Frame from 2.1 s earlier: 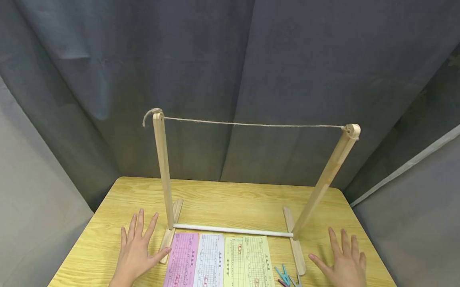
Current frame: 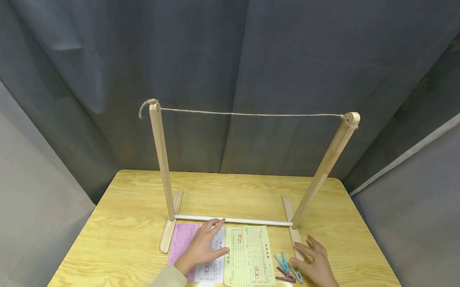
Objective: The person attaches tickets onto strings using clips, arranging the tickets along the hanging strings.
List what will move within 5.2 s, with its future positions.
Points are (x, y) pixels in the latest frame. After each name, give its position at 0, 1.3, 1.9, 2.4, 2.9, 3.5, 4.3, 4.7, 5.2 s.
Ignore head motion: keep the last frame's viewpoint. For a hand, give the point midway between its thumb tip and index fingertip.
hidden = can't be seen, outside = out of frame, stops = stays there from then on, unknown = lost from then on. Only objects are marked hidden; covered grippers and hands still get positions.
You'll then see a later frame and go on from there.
yellow ticket with a red stamp: (259, 255) (259, 255) (259, 255) (259, 255) (255, 247) (253, 249) (251, 243) (248, 239) (239, 230)
blue plastic clip: (283, 264) (283, 264) (283, 264) (283, 264) (286, 258) (290, 250) (294, 238) stops
left hand: (233, 231) (252, 229) (253, 231) (254, 233) (254, 234) (253, 233) (252, 230) (249, 228) (238, 219)
right hand: (297, 248) (289, 253) (287, 254) (286, 253) (286, 251) (293, 245) (299, 232) (296, 229) (294, 225)

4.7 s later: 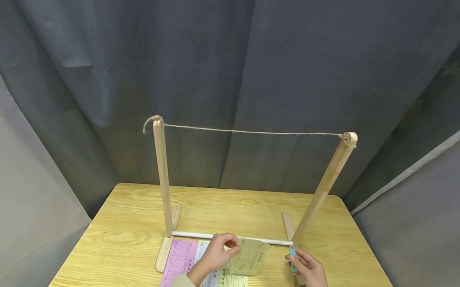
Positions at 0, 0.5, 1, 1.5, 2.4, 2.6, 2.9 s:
yellow ticket with a red stamp: (248, 257) (239, 247) (229, 234) (222, 223) (208, 200) (203, 195) (196, 186)
blue plastic clip: (293, 257) (293, 254) (296, 240) (298, 226) (287, 194) (283, 188) (280, 175)
left hand: (248, 245) (237, 235) (224, 224) (215, 214) (200, 187) (196, 181) (188, 173)
right hand: (296, 247) (294, 242) (298, 231) (301, 220) (291, 191) (287, 184) (284, 169)

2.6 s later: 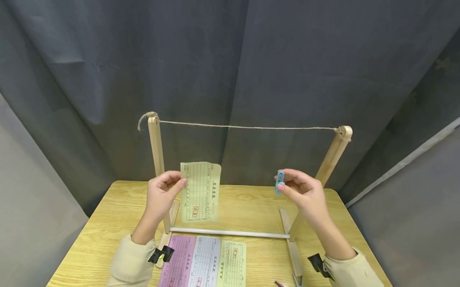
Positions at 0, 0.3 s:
yellow ticket with a red stamp: (201, 191) (193, 183)
blue plastic clip: (280, 183) (276, 170)
left hand: (193, 178) (185, 170)
right hand: (283, 179) (281, 164)

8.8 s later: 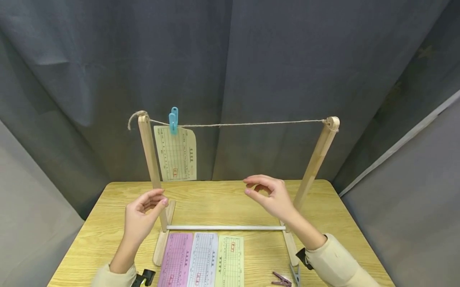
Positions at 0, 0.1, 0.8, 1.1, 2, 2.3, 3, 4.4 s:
purple plastic clip: (282, 280) (282, 280) (282, 280) (282, 280) (282, 280) (282, 280) (282, 280) (276, 265)
left hand: (174, 195) (178, 197) (192, 210) (201, 214) (212, 223) (213, 225) (215, 226) (230, 232)
right hand: (251, 186) (254, 189) (269, 205) (273, 211) (276, 233) (279, 242) (279, 265) (275, 261)

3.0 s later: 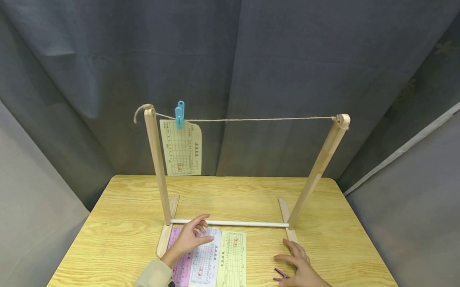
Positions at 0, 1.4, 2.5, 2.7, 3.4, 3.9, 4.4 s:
yellow ticket with a red stamp: (233, 259) (233, 259) (233, 259) (233, 259) (230, 260) (232, 255) (228, 251)
purple plastic clip: (282, 276) (280, 264) (276, 245) stops
left hand: (218, 224) (233, 230) (233, 233) (233, 235) (231, 233) (232, 230) (231, 228)
right hand: (282, 265) (278, 261) (280, 240) stops

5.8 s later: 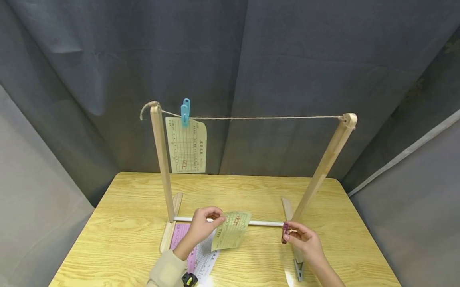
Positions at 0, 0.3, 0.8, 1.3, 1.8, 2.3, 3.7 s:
yellow ticket with a red stamp: (231, 231) (232, 231) (233, 226) (234, 217) (234, 208) (232, 193) (226, 159)
purple plastic clip: (285, 233) (285, 230) (286, 221) (284, 213) (282, 205) (283, 197) (281, 171)
left hand: (231, 216) (232, 213) (232, 208) (230, 200) (229, 190) (224, 176) (218, 135)
right hand: (289, 227) (288, 225) (290, 217) (289, 209) (288, 202) (288, 194) (287, 168)

